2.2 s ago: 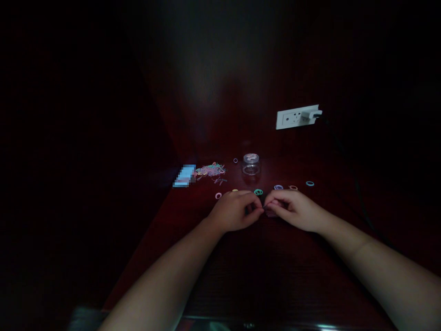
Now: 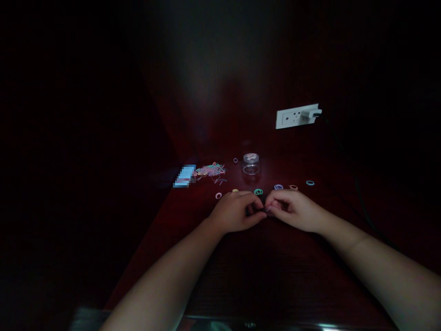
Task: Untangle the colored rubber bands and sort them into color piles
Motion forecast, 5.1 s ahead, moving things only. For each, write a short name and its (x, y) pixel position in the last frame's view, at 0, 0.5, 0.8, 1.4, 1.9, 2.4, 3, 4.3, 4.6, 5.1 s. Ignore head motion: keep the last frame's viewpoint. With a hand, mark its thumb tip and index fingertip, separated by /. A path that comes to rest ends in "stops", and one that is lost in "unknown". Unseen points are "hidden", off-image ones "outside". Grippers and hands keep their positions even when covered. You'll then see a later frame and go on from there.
purple rubber band: (266, 211) (267, 210) (266, 209) (264, 205) (263, 207) (265, 206) (265, 206) (298, 190) (304, 198) (305, 199)
left hand: (265, 215)/(261, 210) (266, 214)/(264, 211) (264, 212)/(262, 210) (261, 208)/(261, 207) (260, 209)/(258, 203) (261, 207)/(263, 206) (261, 208)/(264, 207) (253, 204)/(258, 202) (251, 202)/(255, 200) (241, 194)/(245, 193)
right hand: (268, 209)/(269, 212) (268, 210)/(271, 213) (268, 211)/(271, 214) (267, 210)/(266, 209) (267, 209)/(267, 209) (266, 208)/(268, 208) (267, 207)/(270, 210) (296, 192)/(300, 193) (303, 200)/(308, 202) (303, 199)/(311, 200)

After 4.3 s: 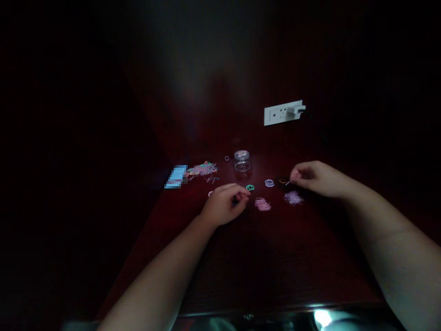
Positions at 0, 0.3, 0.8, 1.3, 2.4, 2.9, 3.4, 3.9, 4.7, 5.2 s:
purple rubber band: (288, 183) (294, 190) (295, 191) hidden hidden hidden hidden hidden hidden hidden
left hand: (246, 199)/(250, 197) (244, 198)/(248, 196) (233, 191)/(237, 189) (202, 184)/(210, 183) (244, 193)/(246, 192) (250, 198)/(250, 196) (249, 200)/(252, 196) (249, 198)/(251, 195) (253, 199)/(253, 200) (252, 199)/(252, 200)
right hand: (286, 184)/(290, 185) (293, 192)/(298, 193) (293, 192)/(301, 191) (283, 179)/(292, 181) (261, 198)/(262, 195) (258, 200)/(260, 202) (259, 200)/(263, 202) stops

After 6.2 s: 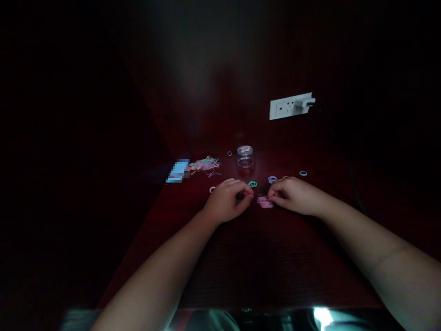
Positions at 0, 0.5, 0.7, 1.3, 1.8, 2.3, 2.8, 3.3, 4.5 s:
left hand: (251, 196)/(252, 197) (251, 196)/(253, 197) (251, 197)/(253, 196) (258, 201)/(260, 198) (256, 199)/(256, 199) (256, 199)/(256, 200) (253, 199)/(255, 199) (253, 198)/(254, 198) (212, 175)/(216, 174)
right hand: (271, 198)/(271, 202) (273, 200)/(273, 204) (270, 199)/(273, 202) (264, 198)/(266, 202) (264, 198)/(267, 199) (263, 200)/(265, 197) (266, 197)/(269, 199) (271, 201)/(271, 203) (268, 209)/(273, 211)

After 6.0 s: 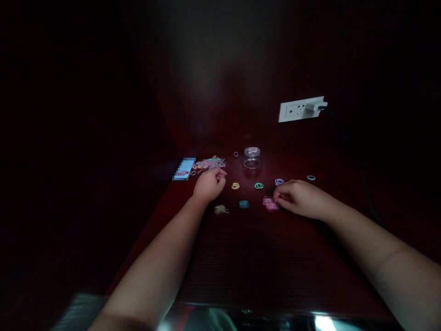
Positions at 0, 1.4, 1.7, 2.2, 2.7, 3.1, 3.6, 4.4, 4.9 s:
left hand: (223, 177)/(226, 176) (215, 177)/(217, 175) (216, 177)/(218, 176) (212, 177)/(213, 175) stops
right hand: (277, 200)/(278, 204) (280, 187)/(277, 191) (276, 190)/(277, 195) (274, 193)/(276, 198) (274, 195)/(276, 199) stops

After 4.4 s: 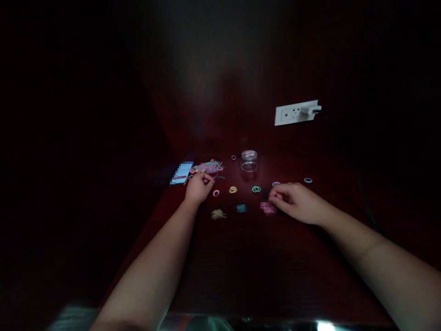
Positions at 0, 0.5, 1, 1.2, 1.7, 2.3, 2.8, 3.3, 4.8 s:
pale pink rubber band: hidden hidden hidden hidden (215, 176) (260, 198) (262, 195) (265, 194) (262, 201)
left hand: (212, 181)/(211, 182) (212, 179)/(211, 180) (210, 179)/(208, 180) (210, 179)/(208, 181) (215, 175)/(215, 176) (258, 200)/(257, 198) (255, 197)/(257, 196) (215, 177)/(213, 178) (256, 205)/(257, 204)

